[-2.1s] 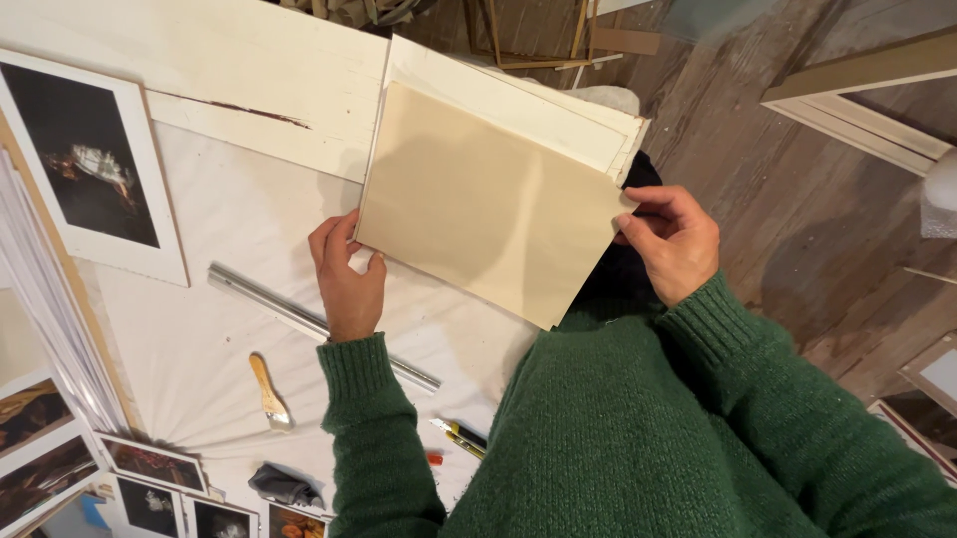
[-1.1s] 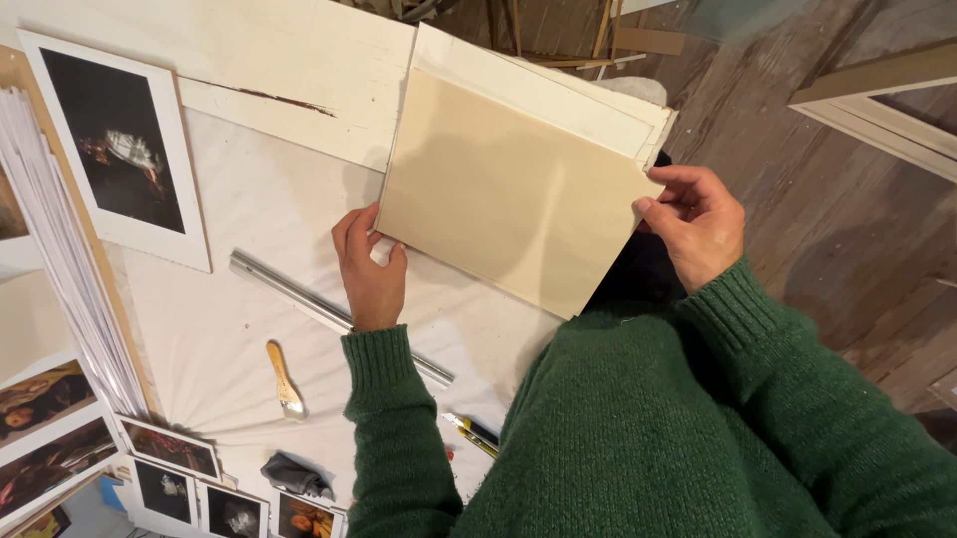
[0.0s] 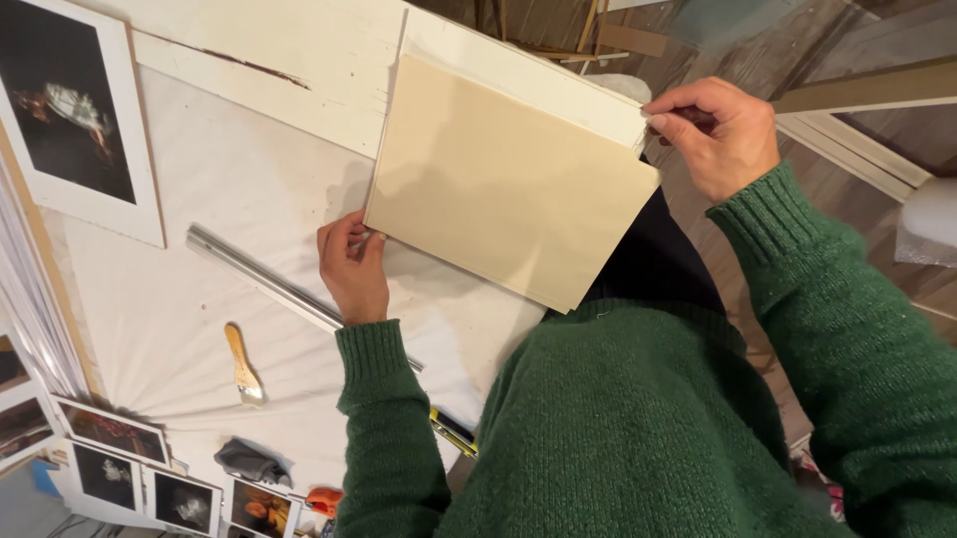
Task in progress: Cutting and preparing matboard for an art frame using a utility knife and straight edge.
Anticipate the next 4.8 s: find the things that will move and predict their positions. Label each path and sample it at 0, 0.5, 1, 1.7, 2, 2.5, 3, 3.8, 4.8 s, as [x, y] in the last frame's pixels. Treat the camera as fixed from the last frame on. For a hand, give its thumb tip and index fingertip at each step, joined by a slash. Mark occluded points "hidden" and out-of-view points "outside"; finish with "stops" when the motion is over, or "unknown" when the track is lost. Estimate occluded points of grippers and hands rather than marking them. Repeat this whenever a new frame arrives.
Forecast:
metal straight edge ruler: [304, 299] [304, 299] [304, 299] [304, 299] [304, 299] [305, 282] [301, 321] [305, 312] [409, 167]
yellow and black utility knife: [453, 432] [453, 432] [453, 432] [453, 432] [453, 432] [453, 432] [453, 432] [453, 432] [424, 395]
beige matboard sheet: [504, 184] [504, 184] [507, 183] [509, 182] [492, 168] stops
left hand: [383, 235]/[369, 213] [385, 236]/[370, 215] [388, 236]/[374, 216] [391, 236]/[376, 214] [371, 242]/[354, 228] [336, 292]/[316, 288] [360, 304]/[354, 284] [392, 288]/[396, 265] [441, 394]/[419, 398]
right hand: [657, 121]/[653, 110] [655, 121]/[651, 110] [663, 194]/[651, 188] [670, 195]/[659, 188] [690, 194]/[678, 185] [734, 171]/[715, 175] [569, 234]/[555, 219] [516, 303]/[541, 311] [576, 203]/[582, 189]

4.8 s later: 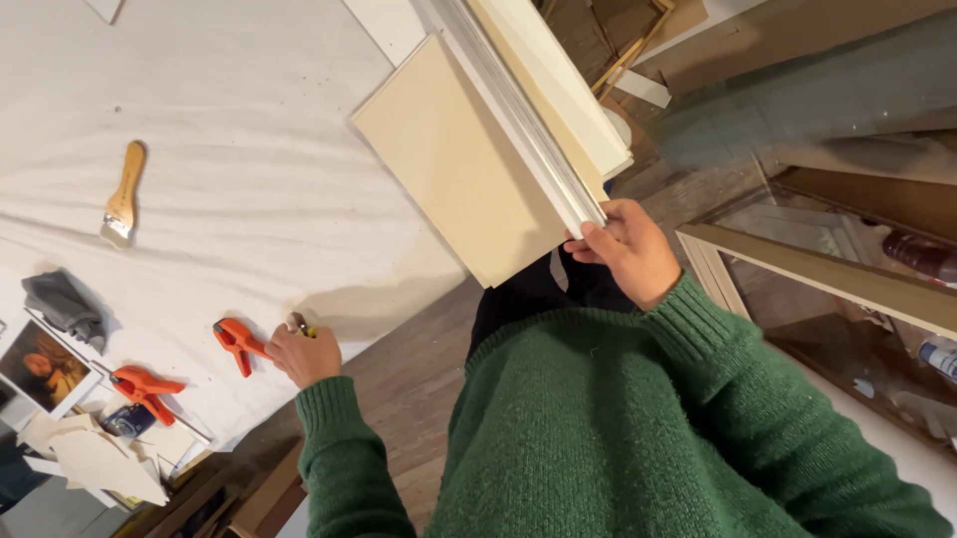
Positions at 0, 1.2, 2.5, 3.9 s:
metal straight edge ruler: [508, 105] [567, 102] [550, 100] [532, 91]
yellow and black utility knife: [304, 327] [689, 242] [711, 231] [677, 231]
left hand: [317, 333]/[287, 327] [583, 200]/[569, 131] [559, 167]/[553, 135] [570, 197]/[563, 124]
right hand: [592, 224]/[592, 214] [686, 274]/[702, 232] [662, 241]/[689, 232] [677, 248]/[688, 206]

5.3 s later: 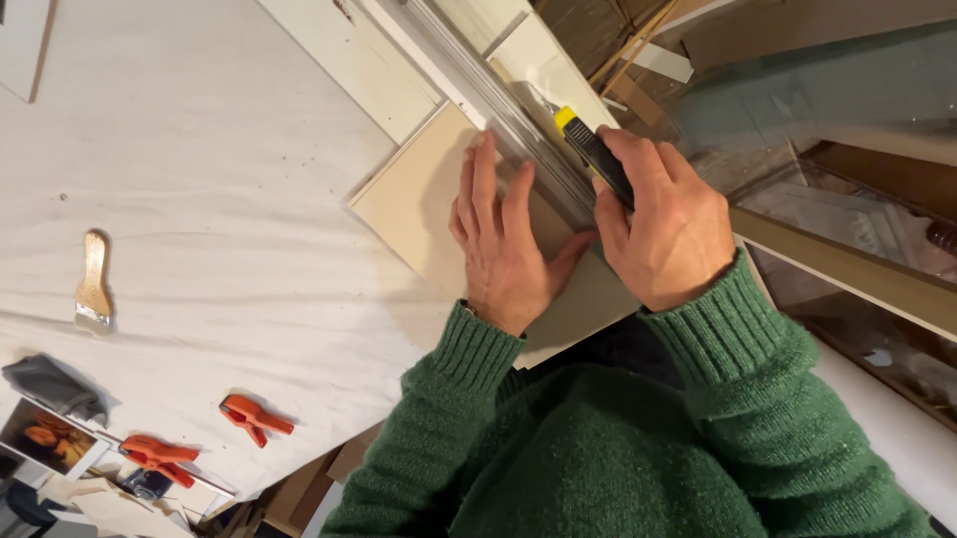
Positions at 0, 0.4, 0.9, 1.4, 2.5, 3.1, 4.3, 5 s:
metal straight edge ruler: [516, 134] [513, 134] [512, 133] [521, 134] [543, 151] stops
yellow and black utility knife: [592, 149] [587, 152] [581, 152] [578, 147] [726, 318] [721, 319] [591, 149] [576, 147]
left hand: [590, 232]/[526, 159] [586, 233]/[516, 156] [587, 237]/[515, 152] [588, 233]/[516, 146] [603, 251]/[563, 146] [603, 252]/[563, 147] [596, 245]/[554, 149] [594, 253]/[548, 151]
right hand: [603, 181]/[609, 130] [599, 182]/[598, 129] [594, 181]/[591, 132] [595, 177]/[591, 128] [732, 346]/[740, 301] [731, 350]/[737, 301] [606, 179]/[612, 130] [594, 180]/[593, 131]

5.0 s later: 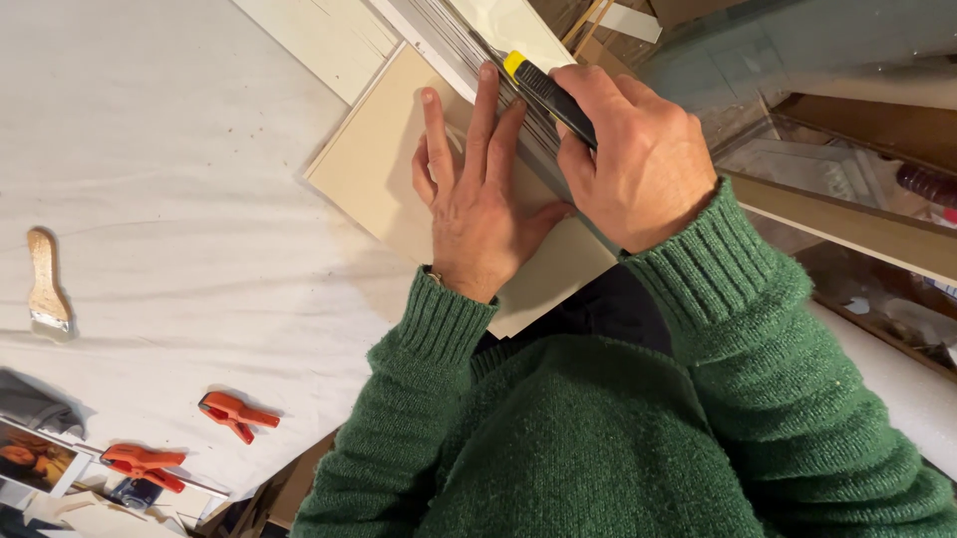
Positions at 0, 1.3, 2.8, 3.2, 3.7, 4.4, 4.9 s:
yellow and black utility knife: [546, 93] [702, 267] [459, 69] [456, 65] [647, 261] [515, 99] [467, 56]
left hand: [573, 216]/[516, 103] [580, 208]/[520, 99] [579, 214]/[452, 85] [584, 211]/[464, 86] [592, 214]/[467, 92] [593, 209]/[471, 83] [594, 205]/[469, 80]
right hand: [568, 130]/[564, 72] [716, 296]/[713, 248] [487, 98]/[447, 40] [484, 87]/[444, 36] [664, 283]/[640, 235] [534, 126]/[495, 66] [496, 77]/[452, 26]

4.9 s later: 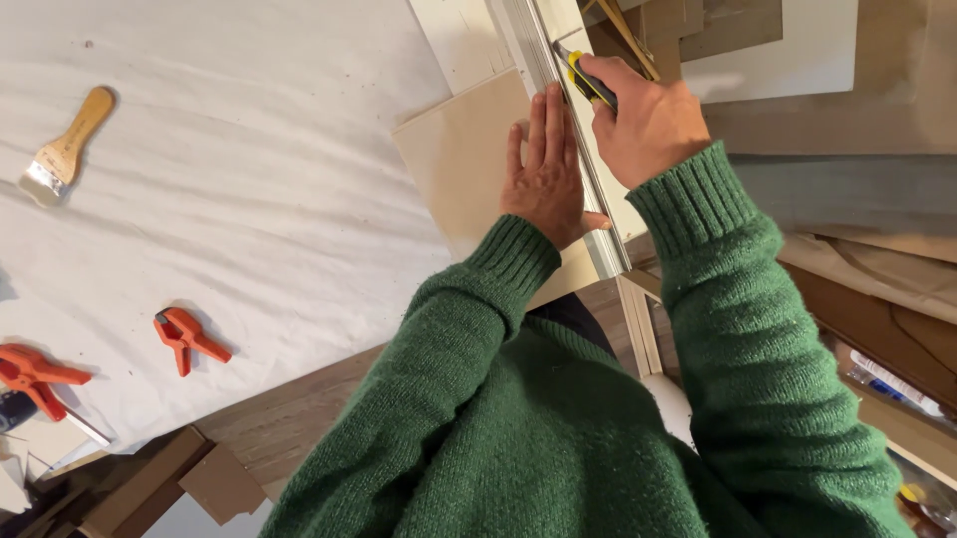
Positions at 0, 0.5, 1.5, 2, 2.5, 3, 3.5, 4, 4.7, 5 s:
yellow and black utility knife: [589, 81] [640, 230] [606, 83] [581, 70] [654, 288] [651, 185] [580, 69] [595, 112] [684, 257] [605, 97]
right hand: [601, 103]/[589, 57] [649, 248]/[636, 212] [606, 108]/[606, 58] [586, 93]/[581, 51] [663, 309]/[654, 271] [648, 211]/[654, 165] [584, 92]/[583, 45] [606, 136]/[598, 99] [682, 283]/[685, 242] [605, 126]/[610, 77]

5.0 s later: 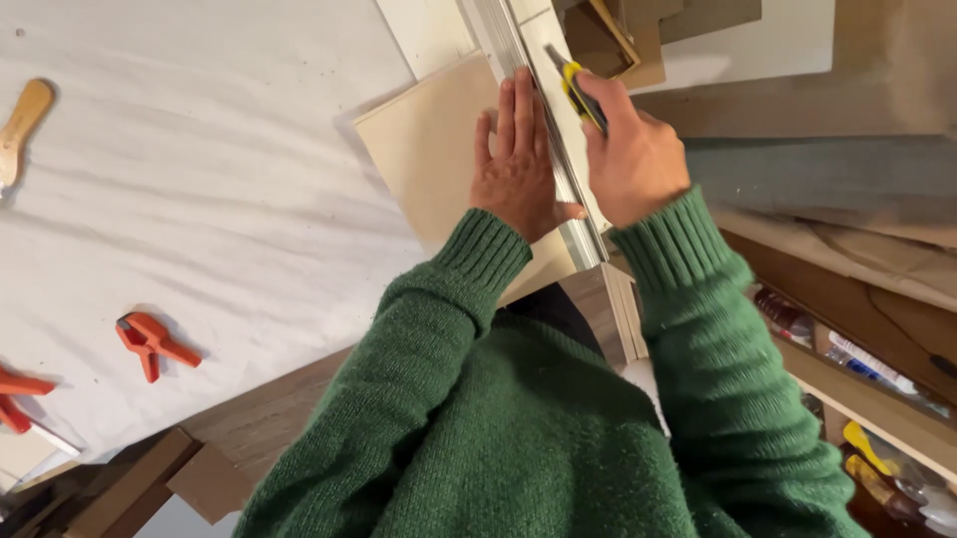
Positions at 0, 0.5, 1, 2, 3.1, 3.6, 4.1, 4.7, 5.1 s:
yellow and black utility knife: [583, 96] [556, 61] [617, 226] [566, 62] [657, 290] [630, 125] [653, 105] [643, 103] [649, 96]
white matboard: [570, 123] [570, 123] [570, 123] [570, 123] [570, 123] [570, 123] [591, 114] [580, 116] [588, 107]
left hand: [584, 220]/[529, 91] [580, 213]/[532, 87] [590, 218]/[532, 87] [589, 217]/[530, 87] [584, 212]/[527, 87] [584, 211]/[524, 81] [409, 214]/[385, 193] [407, 216]/[415, 207] [406, 208]/[407, 198]
right hand: [585, 126]/[588, 76] [557, 87]/[552, 41] [626, 251]/[620, 214] [569, 91]/[572, 40] [659, 316]/[661, 274] [609, 149]/[652, 95] [631, 133]/[643, 132] [619, 133]/[637, 127] [624, 128]/[643, 119]

